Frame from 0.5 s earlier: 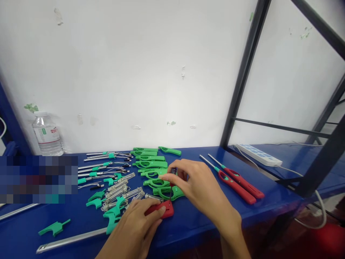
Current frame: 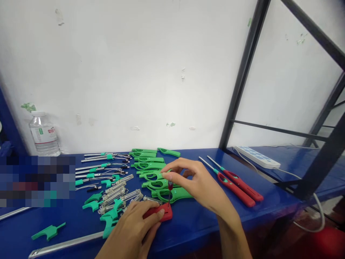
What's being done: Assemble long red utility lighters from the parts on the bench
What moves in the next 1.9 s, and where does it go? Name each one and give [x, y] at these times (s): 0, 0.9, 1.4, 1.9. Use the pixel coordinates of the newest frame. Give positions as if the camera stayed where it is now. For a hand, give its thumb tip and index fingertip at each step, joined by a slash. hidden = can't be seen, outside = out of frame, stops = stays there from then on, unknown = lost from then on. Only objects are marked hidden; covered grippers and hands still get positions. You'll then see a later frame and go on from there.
small black and red piezo igniter with wire: [170, 184] [172, 187] [171, 183] [175, 178]
right hand: [162, 174]/[161, 178] [162, 182]/[176, 186] [168, 171]/[160, 187] [162, 180]/[167, 183]

